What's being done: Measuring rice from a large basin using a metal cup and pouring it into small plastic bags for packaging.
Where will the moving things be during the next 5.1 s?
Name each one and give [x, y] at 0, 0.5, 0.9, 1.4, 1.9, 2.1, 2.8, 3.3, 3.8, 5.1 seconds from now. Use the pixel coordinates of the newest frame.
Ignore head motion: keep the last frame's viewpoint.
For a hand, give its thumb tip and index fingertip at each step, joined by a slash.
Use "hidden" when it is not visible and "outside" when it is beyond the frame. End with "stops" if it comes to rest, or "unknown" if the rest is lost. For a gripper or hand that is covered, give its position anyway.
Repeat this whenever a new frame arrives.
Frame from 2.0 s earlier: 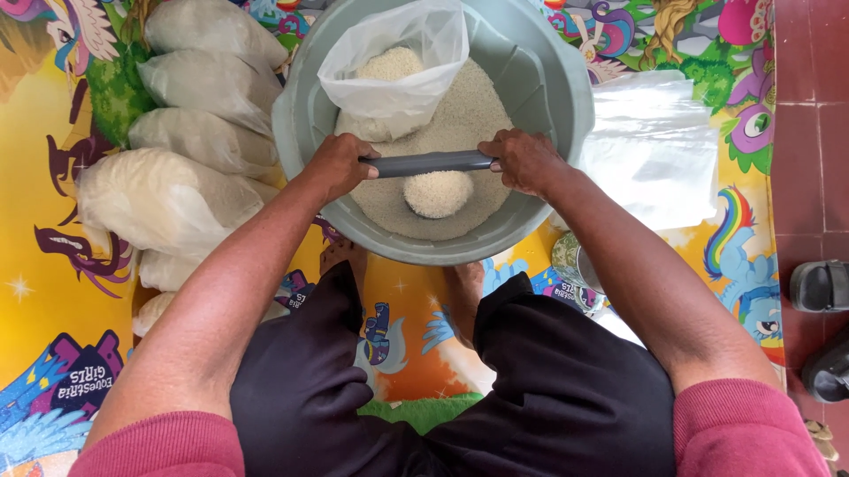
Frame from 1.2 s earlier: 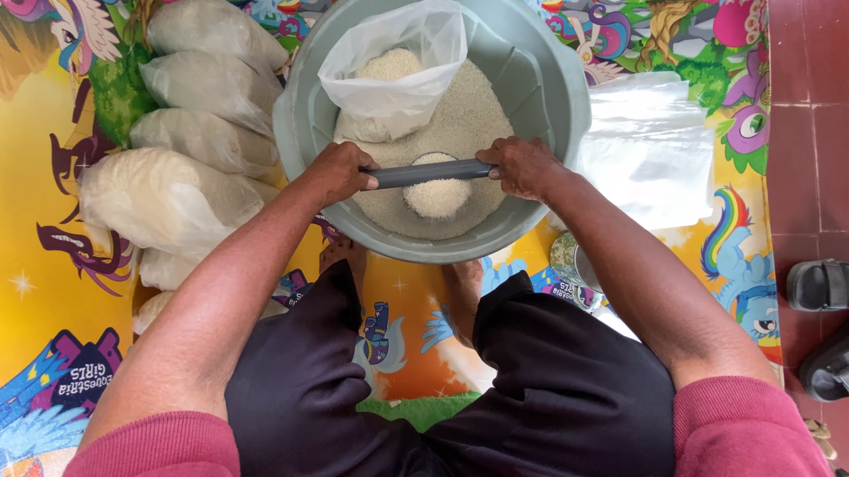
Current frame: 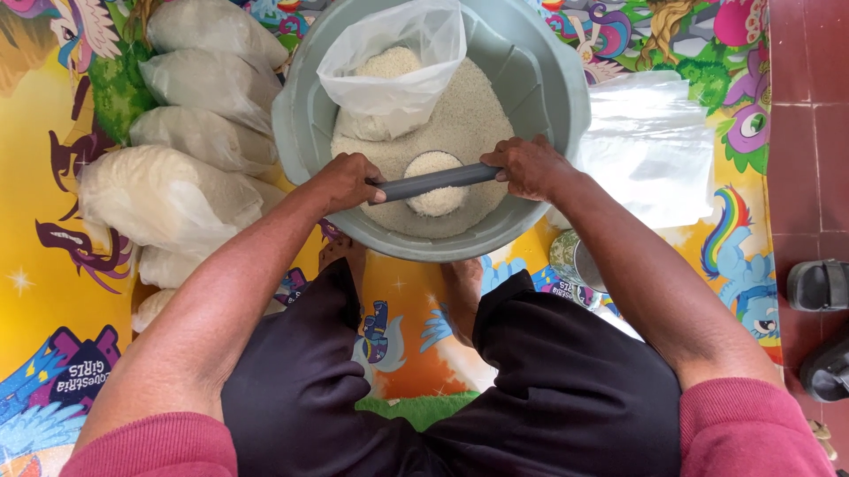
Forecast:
dark gray leveling pipe: [432, 182] [430, 184] [435, 186] [441, 189] [447, 196] [449, 197] [452, 162] [294, 196] [313, 218] [317, 230]
open clear plastic bag of rice: [390, 74] [390, 74] [390, 74] [390, 74] [390, 74] [390, 74] [390, 74] [390, 74] [390, 74] [410, 118]
left hand: [388, 204]/[384, 188] [393, 204]/[388, 192] [400, 205]/[395, 192] [408, 207]/[401, 197] [415, 215]/[409, 206] [420, 220]/[410, 209] [405, 204]/[408, 194] [287, 249]/[280, 220] [317, 260]/[312, 252] [377, 165]/[376, 165]
right hand: [500, 177]/[494, 174] [487, 180]/[485, 170] [489, 182]/[485, 169] [495, 183]/[485, 167] [503, 184]/[493, 173] [508, 182]/[499, 171] [510, 132]/[492, 127] [507, 93]/[500, 56] [475, 40]/[498, 46] [486, 93]/[494, 94]

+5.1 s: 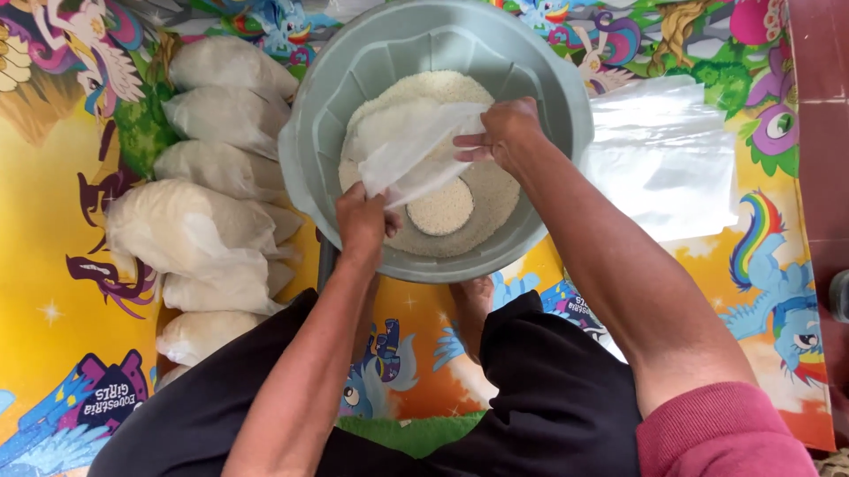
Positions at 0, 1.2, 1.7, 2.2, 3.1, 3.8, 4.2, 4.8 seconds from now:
dark metal measuring cup: [440, 205] [445, 206] [437, 199] [438, 194] [437, 149] [443, 180] [462, 169] [465, 167]
open clear plastic bag of rice: [413, 143] [416, 146] [414, 144] [413, 141] [415, 136] [416, 161] [421, 155] [429, 144]
left hand: [382, 191]/[382, 190] [412, 184]/[417, 185] [403, 178]/[404, 183] [400, 167]/[403, 178] [400, 153]/[430, 149] [418, 170]/[448, 175] [429, 166]/[457, 168] [448, 154]/[474, 156]
right hand: [487, 115]/[495, 114] [486, 190]/[482, 195] [464, 210]/[464, 179] [465, 181]/[459, 168] [440, 90]/[450, 83] [453, 137]/[464, 115] [477, 104]/[534, 100] [482, 120]/[550, 116]

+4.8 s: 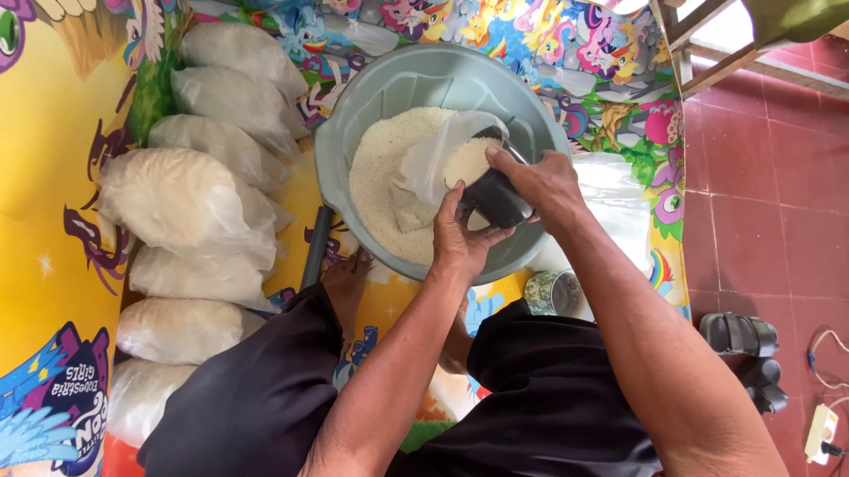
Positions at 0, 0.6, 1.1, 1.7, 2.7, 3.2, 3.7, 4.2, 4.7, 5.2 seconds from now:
dark metal measuring cup: [492, 184] [521, 168] [534, 163] [544, 152] [544, 146] [545, 142] [548, 140] [545, 136] [553, 135] [553, 127]
open clear plastic bag of rice: [435, 168] [439, 169] [450, 168] [448, 178] [441, 170] [455, 177] [450, 179] [450, 182] [451, 186] [448, 178]
left hand: [457, 177]/[468, 187] [450, 198]/[451, 204] [450, 206]/[439, 213] [420, 163]/[403, 178] [488, 210]/[489, 211] [404, 152]/[406, 156] [412, 180]/[399, 155] [415, 195]/[403, 173] [429, 200]/[410, 178] [420, 181]/[394, 157]
right hand: [493, 154]/[537, 163] [514, 150]/[562, 145] [520, 150]/[567, 140] [537, 137]/[571, 138] [527, 138]/[580, 120] [527, 135]/[582, 115] [528, 138]/[588, 109] [526, 135]/[599, 97] [531, 139]/[597, 98] [525, 134]/[602, 84]

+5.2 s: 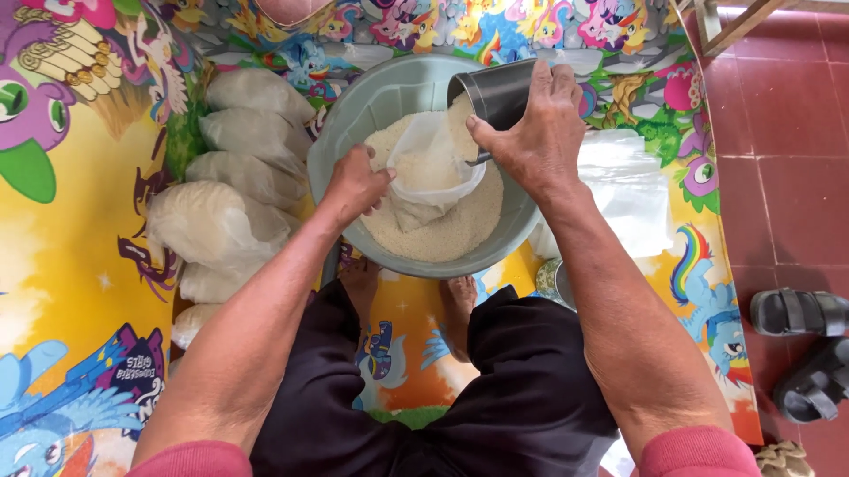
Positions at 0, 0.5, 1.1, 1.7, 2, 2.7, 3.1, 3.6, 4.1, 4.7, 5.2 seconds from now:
dark metal measuring cup: [499, 107] [502, 99] [492, 93] [503, 71] [500, 69] [498, 64] [489, 63] [496, 54] [489, 50] [505, 48] [501, 50]
left hand: [390, 173]/[370, 155] [374, 158]/[362, 140] [348, 173]/[333, 176] [348, 209]/[335, 207] [346, 209]/[334, 210] stops
right hand: [474, 117]/[538, 59] [480, 113]/[542, 54] [473, 112]/[530, 52] [482, 99]/[547, 31] [481, 98]/[545, 28] [478, 93]/[539, 19] [472, 94]/[529, 20] [471, 88]/[533, 14] [469, 86]/[529, 8] [477, 80]/[540, 8] [472, 89]/[540, 12]

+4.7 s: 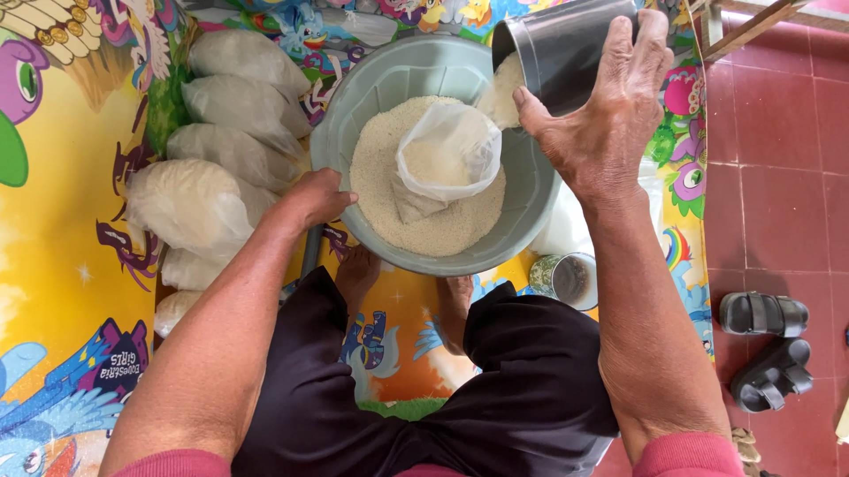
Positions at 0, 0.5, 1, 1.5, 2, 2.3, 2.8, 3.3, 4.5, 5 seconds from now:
dark metal measuring cup: [564, 57] [561, 60] [566, 63] [565, 52] [557, 54] [556, 53] [561, 59] [561, 55] [542, 60] [543, 63]
right hand: [523, 87]/[614, 20] [520, 98]/[615, 25] [523, 101]/[618, 28] [520, 90]/[616, 18] [512, 92]/[606, 18] [513, 88]/[606, 15] [518, 87]/[609, 14] [519, 86]/outside [502, 82]/[586, 4] [497, 85]/[583, 6]

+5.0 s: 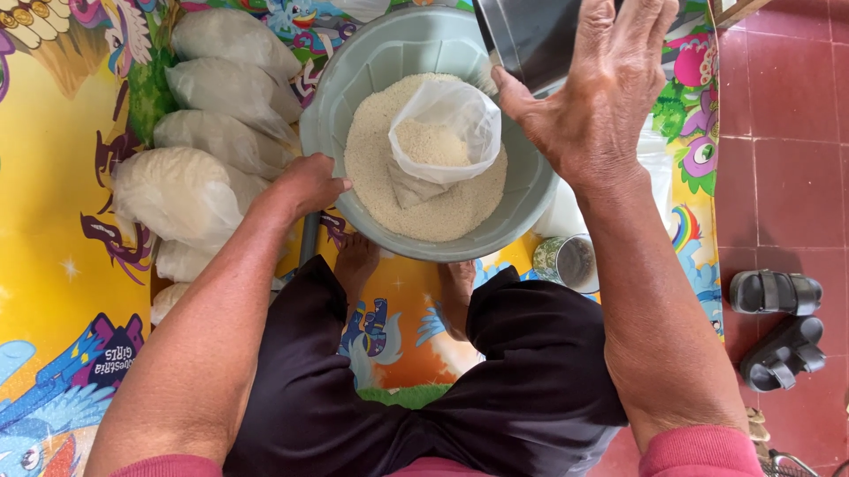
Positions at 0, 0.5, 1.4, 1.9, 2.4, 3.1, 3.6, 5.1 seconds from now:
dark metal measuring cup: [544, 32] [525, 36] [581, 99] [569, 120] [555, 128] [534, 147] [528, 165] [467, 209]
open clear plastic bag of rice: [443, 138] [443, 138] [440, 143] [425, 131] [412, 129] [412, 137] [436, 128] [421, 116]
left hand: [341, 187]/[331, 188] [344, 187]/[325, 187] [431, 193]/[427, 195] [404, 164]/[399, 168] [399, 118]/[359, 115] [408, 117]/[370, 113] [402, 101]/[416, 95] [391, 107]/[403, 103]
right hand: [495, 59]/outside [472, 68]/outside [585, 90]/[613, 95] [592, 101]/[594, 115] [571, 114]/[595, 110] [548, 135]/[580, 130] [538, 155]/[552, 151] [497, 205]/[497, 201]

